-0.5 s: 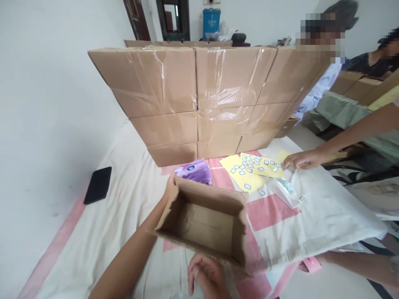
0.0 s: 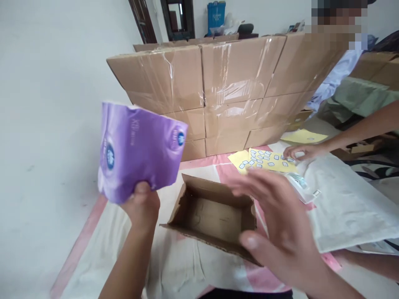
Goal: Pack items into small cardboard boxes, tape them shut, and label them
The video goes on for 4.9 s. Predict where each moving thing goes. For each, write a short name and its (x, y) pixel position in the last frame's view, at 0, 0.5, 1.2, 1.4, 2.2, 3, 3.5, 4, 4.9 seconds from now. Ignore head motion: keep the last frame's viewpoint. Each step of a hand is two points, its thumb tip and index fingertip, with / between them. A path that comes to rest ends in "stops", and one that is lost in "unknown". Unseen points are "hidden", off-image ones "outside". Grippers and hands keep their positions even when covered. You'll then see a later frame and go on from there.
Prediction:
small brown cardboard box: (212, 218) (202, 237) (206, 218) (205, 218) (213, 216) (211, 205) (207, 200) stops
purple tissue pack: (141, 151) (203, 233) (198, 217) (203, 215) (209, 206) stops
left hand: (152, 173)/(142, 157) (183, 213)/(177, 175) (164, 214)/(170, 199) (164, 215)/(170, 200) (151, 240)/(167, 204) (179, 213)/(192, 201) (199, 214)/(199, 193) stops
right hand: (242, 240)/(245, 185) (213, 239)/(194, 179) (211, 227)/(190, 212) (206, 220)/(195, 216) unknown

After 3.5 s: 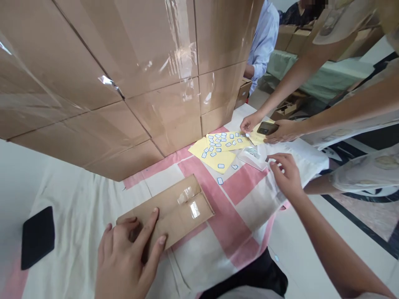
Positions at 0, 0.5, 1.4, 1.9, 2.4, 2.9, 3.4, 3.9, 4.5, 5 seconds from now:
small brown cardboard box: (167, 216) (169, 216) (169, 215) (169, 217) (169, 216) (168, 214) (162, 224) (162, 224) (157, 228) (163, 216)
piece of clear tape: hidden hidden hidden hidden hidden (267, 174) (189, 275) (181, 246) (131, 272) (161, 237)
left hand: (160, 237)/(157, 211) (161, 235)/(157, 212) (159, 236)/(155, 213) (157, 234)/(156, 213) (155, 234)/(157, 209) (157, 232)/(154, 212) (166, 279)/(159, 264) (164, 285)/(162, 264) (122, 277)/(123, 286) (154, 234)/(157, 226)
right hand: (266, 169)/(261, 163) (259, 157)/(265, 159) (269, 159)/(268, 161) (269, 162)/(271, 167) (268, 162)/(273, 166) (267, 171)/(271, 174) (198, 273)/(196, 278) (186, 267)/(179, 279) (185, 215)/(172, 200) (180, 218)/(171, 203)

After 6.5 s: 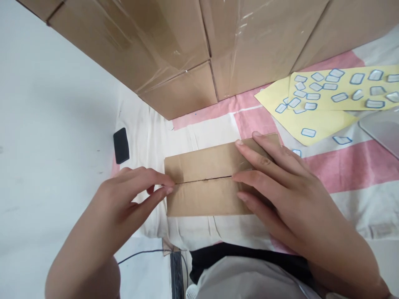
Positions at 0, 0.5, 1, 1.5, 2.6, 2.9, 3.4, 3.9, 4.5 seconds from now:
small brown cardboard box: (219, 178) (220, 177) (219, 178) (220, 177) (220, 177) (219, 177) (216, 180) (208, 186) (205, 186)
piece of clear tape: (173, 188) (179, 192) (178, 184) (180, 186) (180, 179) (180, 182) (181, 181) (183, 176) (183, 176)
left hand: (165, 191)/(172, 190) (171, 193)/(177, 196) (175, 191)/(178, 181) (176, 193)/(179, 192) (178, 180)/(179, 158) (180, 174)/(179, 160) (184, 181)/(183, 162) (185, 173)/(184, 163) (180, 172)/(183, 157)

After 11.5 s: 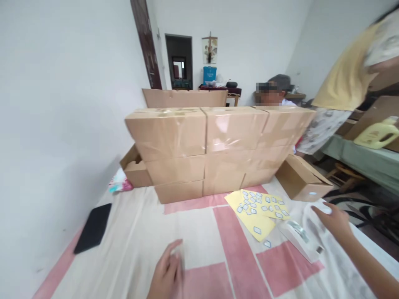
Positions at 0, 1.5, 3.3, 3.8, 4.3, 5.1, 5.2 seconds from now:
small brown cardboard box: (135, 168) (135, 164) hidden hidden outside outside outside
pink wipes pack: (121, 184) (109, 171) (191, 276) (213, 244) (198, 247) (170, 248) (170, 248)
left hand: (168, 242)/(173, 233) (113, 179)/(108, 177) (170, 272)/(178, 254) (201, 251)/(198, 236) (191, 258)/(197, 228) (163, 231)/(160, 213) (172, 243)/(170, 217)
right hand: (308, 199)/(315, 203) (137, 181)/(147, 170) unknown

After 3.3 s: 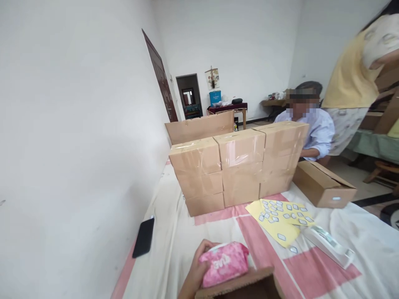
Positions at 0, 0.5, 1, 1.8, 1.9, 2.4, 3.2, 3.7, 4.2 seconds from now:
small brown cardboard box: hidden hidden outside (241, 270) (238, 267) (238, 261) (242, 255) stops
pink wipes pack: (224, 263) (239, 245) (228, 248) (206, 247) (206, 247) (206, 248) (206, 239) stops
left hand: (209, 260)/(212, 253) (231, 252)/(227, 240) (223, 258)/(225, 233) (200, 231)/(195, 220) (207, 244)/(201, 226) (211, 250)/(206, 235) (202, 236)/(198, 236) (199, 239)/(198, 238) (196, 245)/(197, 232)

